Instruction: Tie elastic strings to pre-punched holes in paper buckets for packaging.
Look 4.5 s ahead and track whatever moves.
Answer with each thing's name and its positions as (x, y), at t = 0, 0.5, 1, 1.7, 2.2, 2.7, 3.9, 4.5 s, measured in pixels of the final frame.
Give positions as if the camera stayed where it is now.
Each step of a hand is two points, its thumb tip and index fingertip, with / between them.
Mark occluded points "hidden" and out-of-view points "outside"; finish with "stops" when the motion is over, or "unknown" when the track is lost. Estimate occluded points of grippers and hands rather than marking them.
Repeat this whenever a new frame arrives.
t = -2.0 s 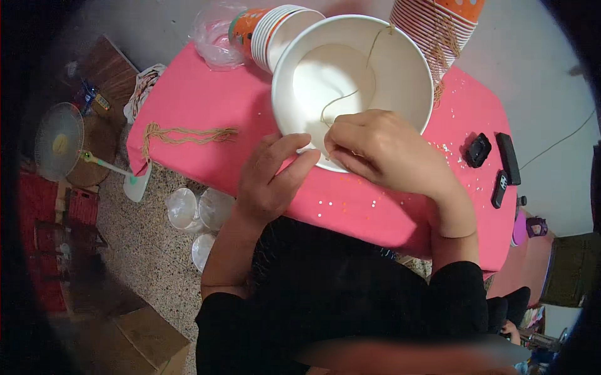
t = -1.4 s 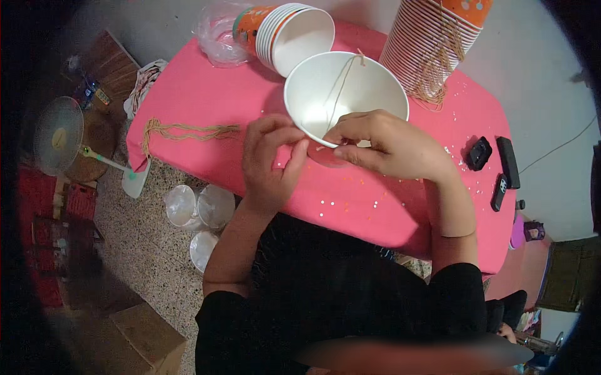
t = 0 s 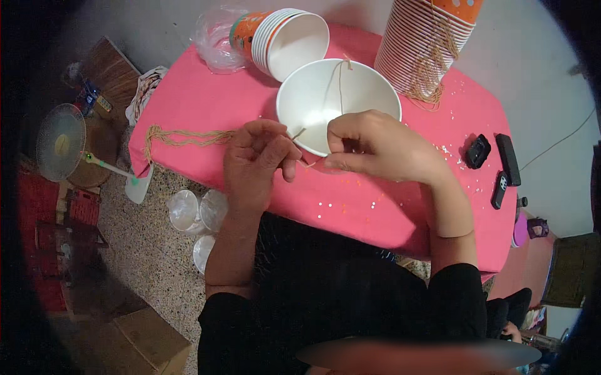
orange Halloween paper bucket: (338, 107) (336, 108) (331, 111) (329, 115) (328, 116) (332, 112) stops
tan string: (341, 101) (339, 94) (336, 122) (313, 115) (323, 122) (335, 94) (338, 95) (343, 100)
left hand: (283, 141)/(282, 128) (295, 140)/(296, 134) (304, 138)/(303, 134) (305, 142)/(307, 142) (306, 154)/(304, 148) (306, 160)/(308, 155) (308, 157)/(303, 152) (299, 154)/(302, 154)
right hand: (334, 162)/(352, 153) (328, 146)/(334, 140) (339, 138)/(335, 131) (339, 148)/(332, 127) (348, 143)/(350, 133) (323, 158)/(325, 149) (320, 158)/(328, 153) (320, 158)/(320, 150)

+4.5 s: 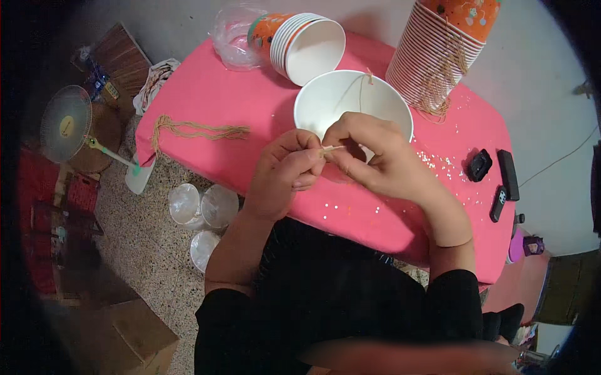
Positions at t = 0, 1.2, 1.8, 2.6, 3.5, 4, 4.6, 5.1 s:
orange Halloween paper bucket: (352, 116) (344, 117) (345, 116) (348, 121) (394, 109) (433, 52) (460, 11) (457, 4)
tan string: (360, 105) (372, 99) (377, 96) (386, 134) hidden hidden hidden hidden
left hand: (313, 153)/(317, 153) (318, 153)/(315, 146) (313, 149)/(313, 142) (295, 151)/(303, 136) (309, 96)/(318, 88) (317, 122)/(317, 118) (321, 124)/(321, 120) (325, 121)/(325, 116)
right hand: (335, 158)/(336, 150) (358, 143)/(356, 134) (359, 141)/(358, 132) (413, 134)/(413, 124) (467, 121)/(467, 95) unknown

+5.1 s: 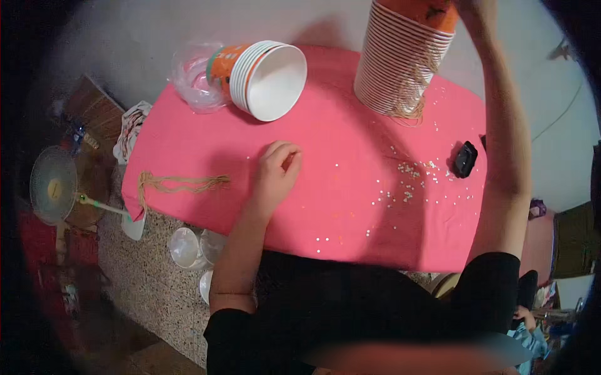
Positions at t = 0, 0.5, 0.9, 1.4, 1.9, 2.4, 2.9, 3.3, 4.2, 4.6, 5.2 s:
orange Halloween paper bucket: (274, 82) (276, 76) (282, 80) (326, 128) (327, 149) (327, 154) (336, 144) (332, 142) (347, 147) stops
left hand: (299, 154)/(298, 149) (269, 141)/(251, 118) (274, 144)/(259, 112) (270, 137)/(255, 117) (305, 176)/(288, 126) (283, 176)/(287, 140) (301, 192)/(289, 134) (309, 198)/(298, 145) (308, 181)/(285, 123) (225, 186)/(221, 181) (219, 184)/(214, 180)
right hand: outside (251, 103)/(253, 95) (273, 115)/(276, 112) (348, 98)/(345, 92) (359, 142)/(344, 124) (384, 144)/(376, 139) (388, 177)/(376, 173) (325, 197)/(330, 185) (351, 190)/(345, 180) (346, 189)/(342, 177) (343, 188)/(340, 178)

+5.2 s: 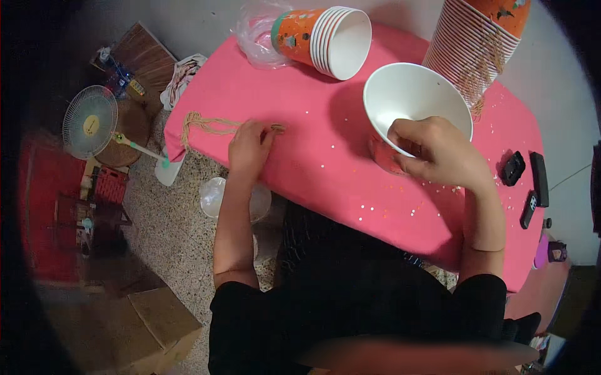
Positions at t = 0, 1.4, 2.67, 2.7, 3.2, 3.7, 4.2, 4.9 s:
tan string: hidden (304, 171) (319, 159) (319, 159) (433, 116) (442, 153) (432, 152) (433, 150)
left hand: (272, 134)/(267, 129) (373, 174)/(375, 169) (389, 143)/(382, 142) (390, 144)/(383, 141) (360, 146)/(360, 141) (352, 156)/(368, 147) (358, 138)/(362, 130) (396, 139)/(398, 136)
right hand: (405, 156)/(404, 144) (393, 184)/(396, 175) (405, 134)/(400, 130) (405, 134)/(401, 130) (538, 77)/(527, 74) unknown

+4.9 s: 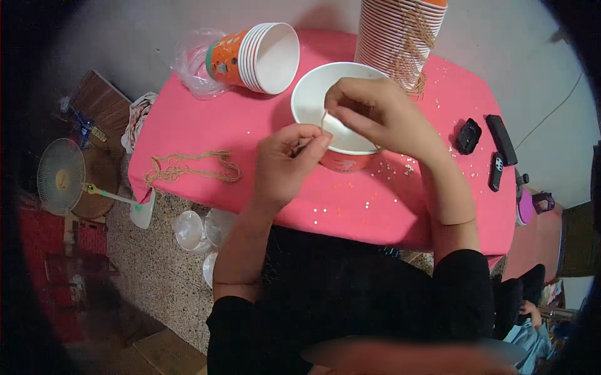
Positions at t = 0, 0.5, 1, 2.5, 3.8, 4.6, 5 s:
orange Halloween paper bucket: (346, 114) (346, 114) (346, 114) (346, 114) (327, 118) stops
tan string: (362, 141) (337, 138) (349, 141) (311, 149) (313, 131) (338, 108) (340, 103)
left hand: (323, 140)/(326, 136) (308, 134)/(317, 134) (311, 151)/(314, 145) (299, 146)/(299, 145) (295, 144)/(292, 136) (301, 147)/(299, 140) (311, 169)/(312, 153)
right hand: (340, 115)/(339, 110) (338, 141)/(337, 133) (348, 137)/(350, 129) (313, 154)/(325, 143) (335, 127)/(329, 121) (367, 102)/(366, 85) (365, 94)/(365, 83)

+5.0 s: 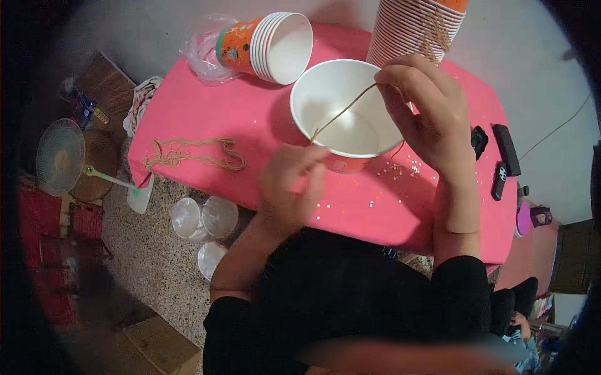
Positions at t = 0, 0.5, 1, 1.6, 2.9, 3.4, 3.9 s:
orange Halloween paper bucket: (347, 113) (333, 113) (330, 119) (330, 119) (341, 112) (361, 102) (363, 103)
tan string: (359, 97) (365, 106) (364, 99) (377, 87) (321, 109) (351, 86) (352, 87)
left hand: (320, 163)/(323, 146) (278, 107)/(274, 95) (344, 168)/(356, 153) (298, 158)/(300, 155) (325, 169)/(327, 157) (320, 182)/(329, 167) (319, 182)/(328, 168)
right hand: (384, 91)/(386, 80) (425, 135)/(420, 129) (396, 120)/(383, 110) (416, 61)/(407, 48) (363, 151)/(364, 146) (360, 164)/(362, 159) (357, 167)/(357, 162)

